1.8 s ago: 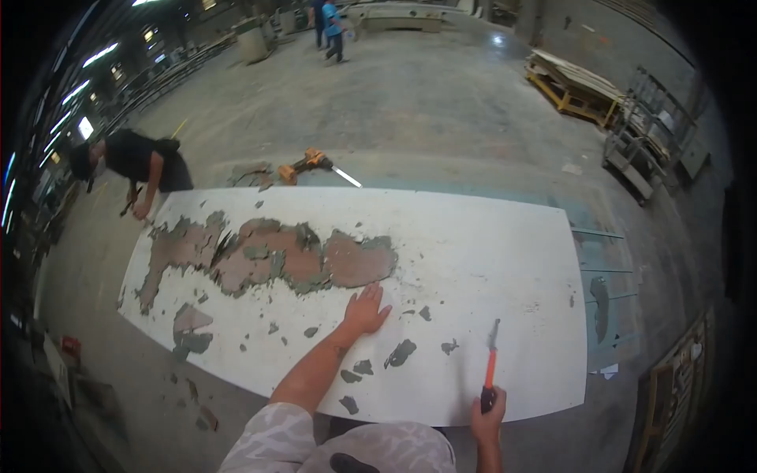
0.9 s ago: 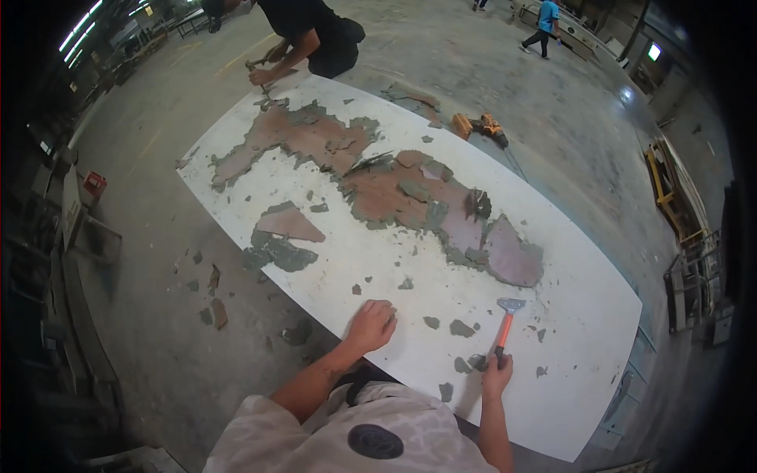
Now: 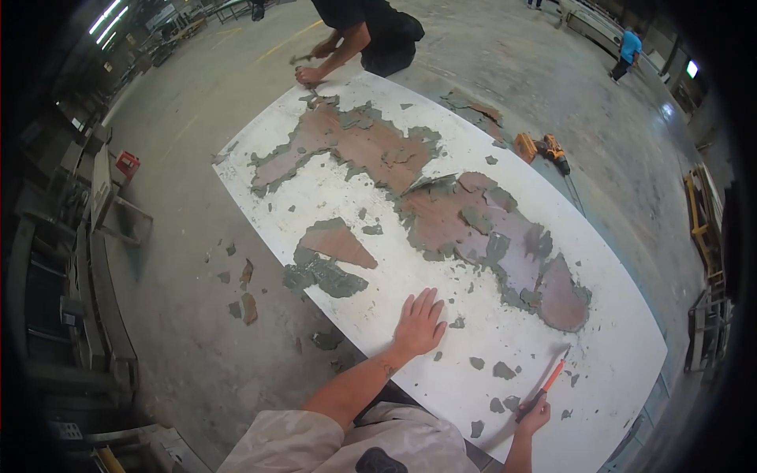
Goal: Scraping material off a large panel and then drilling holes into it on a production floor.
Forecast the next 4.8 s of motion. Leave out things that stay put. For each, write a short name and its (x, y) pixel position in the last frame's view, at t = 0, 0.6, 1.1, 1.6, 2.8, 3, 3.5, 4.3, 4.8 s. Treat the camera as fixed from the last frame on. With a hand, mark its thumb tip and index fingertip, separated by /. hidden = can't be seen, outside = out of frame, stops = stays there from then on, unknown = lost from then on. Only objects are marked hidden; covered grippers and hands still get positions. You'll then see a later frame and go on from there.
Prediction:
orange-handled scraper: (552, 378) (552, 379) (549, 377) (537, 375) (546, 367) (550, 367) (552, 367) stops
dark gray-green chunk of filler: (538, 241) (538, 241) (538, 241) (538, 241) (538, 241) (538, 241) (538, 241) (526, 265) (488, 315)
left hand: (444, 325)/(441, 302) (445, 326)/(441, 303) (441, 324)/(439, 301) (433, 323)/(433, 301) (506, 272)/(508, 253) (508, 275)/(510, 250) (522, 291)/(534, 272) (524, 257)/(528, 253) (478, 337)/(485, 333)
right hand: (547, 394)/(537, 403) (548, 394)/(537, 402) (542, 394)/(534, 402) (526, 396)/(524, 398) (539, 383)/(523, 399) (547, 385)/(532, 401) (549, 383)/(535, 398) stops

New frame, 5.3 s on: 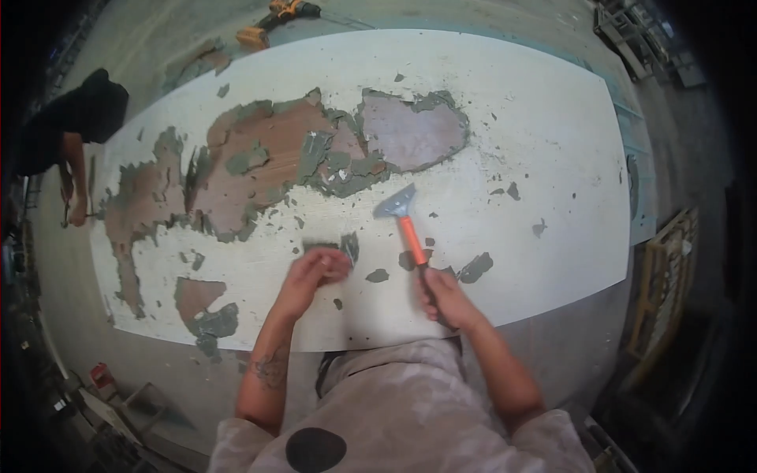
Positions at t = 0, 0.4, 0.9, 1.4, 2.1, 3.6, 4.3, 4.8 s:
orange-handled scraper: (413, 242) (387, 253) (385, 250) (387, 257) (376, 255) (374, 244) (373, 238) (374, 238)
dark gray-green chunk of filler: (335, 250) (317, 244) stops
left hand: (327, 259)/(342, 254) (385, 262)/(398, 265) (376, 259)/(388, 250) (380, 256)/(391, 254) (371, 258)/(378, 263) (380, 246)/(381, 251) (373, 244)/(380, 248) (371, 239)/(384, 238)
right hand: (429, 270)/(422, 289) (405, 270)/(397, 294) (396, 265)/(387, 288) (401, 271)/(393, 290) (381, 268)/(376, 286) (382, 267)/(376, 277) (379, 261)/(367, 286) (370, 262)/(371, 265)

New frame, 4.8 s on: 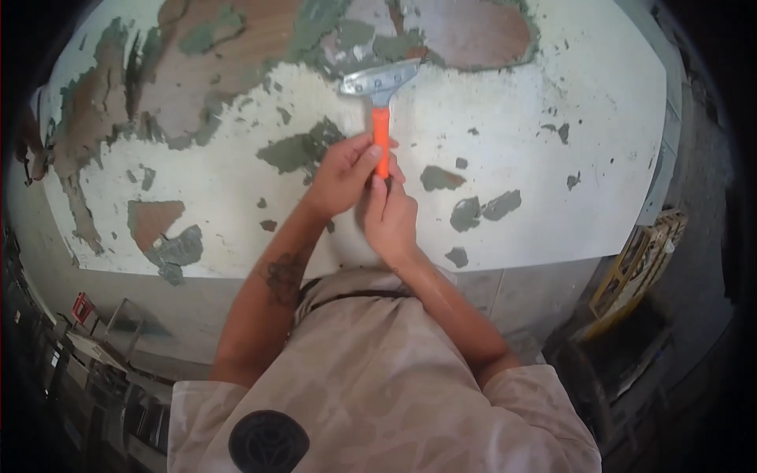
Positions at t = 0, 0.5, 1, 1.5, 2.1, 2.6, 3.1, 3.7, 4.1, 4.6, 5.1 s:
orange-handled scraper: (381, 144) (382, 145) (402, 137) (402, 137) (406, 138) (414, 192) (403, 159) (390, 135) (393, 133) (397, 131) (403, 137)
left hand: (379, 147)/(394, 146) (383, 141)/(395, 143) (406, 135)/(410, 141) (406, 123)/(410, 130) (407, 180)/(438, 169) (442, 214)/(432, 208) (428, 210)/(427, 200) (397, 161)/(418, 177) (394, 155)/(413, 173) (404, 150)/(421, 171) (403, 158)/(421, 176)
right hand: (373, 177)/(371, 178) (388, 187)/(367, 201) (415, 184)/(401, 209) (419, 180)/(401, 202) (433, 164)/(412, 206) (423, 211)/(407, 229) (411, 207)/(410, 211) (493, 246)/(486, 222) (461, 243)/(467, 196) (460, 233)/(481, 203) (459, 207)/(461, 173)

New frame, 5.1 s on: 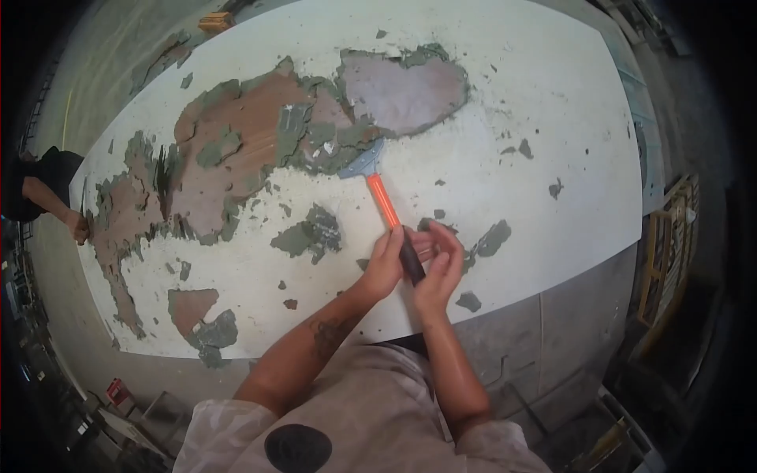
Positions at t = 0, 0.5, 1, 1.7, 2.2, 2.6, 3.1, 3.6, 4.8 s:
orange-handled scraper: (386, 206) (383, 204) (387, 217) (465, 194) (511, 165) (514, 129) (482, 91) (532, 81) (506, 103)
left hand: (393, 224)/(414, 237) (387, 216)/(410, 230) (387, 229)/(409, 244) (489, 213)/(486, 227) (379, 126)/(366, 104) (374, 124)/(358, 103) (383, 126)/(365, 102) (386, 124)/(366, 102) (391, 132)/(356, 108)
right hand: (442, 249)/(441, 222) (487, 240)/(465, 218) (563, 252)/(561, 240) (520, 222)/(503, 220) (539, 192)/(532, 206) (537, 138)/(542, 156) (522, 110)/(531, 114) (557, 96)/(565, 97) (532, 123)/(540, 120)

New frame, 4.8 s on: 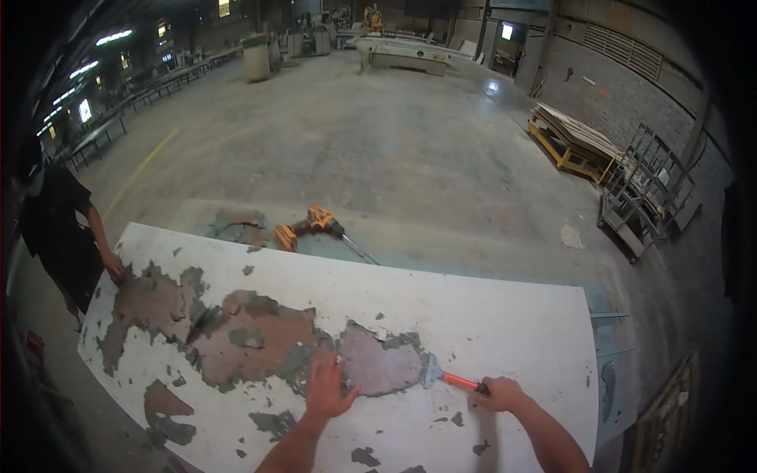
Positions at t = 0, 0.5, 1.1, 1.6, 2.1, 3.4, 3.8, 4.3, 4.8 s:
orange-handled scraper: (460, 382) (461, 370) (457, 374) (455, 372) (456, 365) (453, 359) (453, 343) (526, 403) outside
left hand: (359, 389)/(342, 364) (355, 382)/(339, 359) (352, 388)/(332, 355) (345, 386)/(333, 355) (343, 378)/(331, 352) (334, 374)/(322, 349) (340, 373)/(330, 348) (344, 377)/(328, 351) (372, 408)/(351, 390)
right hand: (475, 399)/(487, 395) (497, 381)/(500, 379) (492, 383)/(494, 383) (488, 384)/(490, 385) (492, 374)/(490, 375) (479, 356)/(475, 358) (480, 343)/(478, 345) (522, 424)/(528, 427) outside

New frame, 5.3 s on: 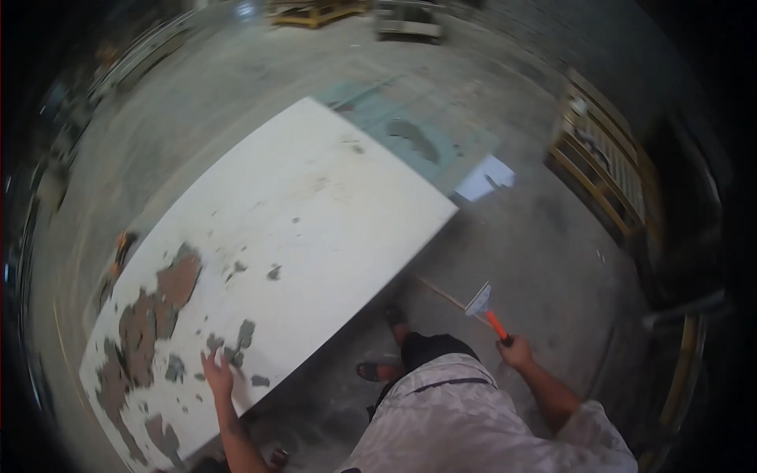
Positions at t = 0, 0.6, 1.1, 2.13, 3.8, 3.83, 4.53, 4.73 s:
orange-handled scraper: (497, 325) (543, 305) (578, 309) (551, 124) (288, 34) (283, 36) (218, 107) (239, 141)
left hand: (222, 357)/(215, 351) (376, 280)/(366, 273) (447, 169)/(437, 161) (485, 138)/(480, 146) (313, 50)/(312, 54) (306, 50)/(306, 54) (218, 102)/(217, 106) (239, 137)/(240, 140)
right hand: (500, 344)/(507, 347) (535, 323)/(539, 321) (573, 314)/(573, 317) (535, 104)/(535, 106) (297, 35)/(302, 34) (293, 37)/(297, 36) (213, 92)/(212, 97) (183, 121)/(182, 125)

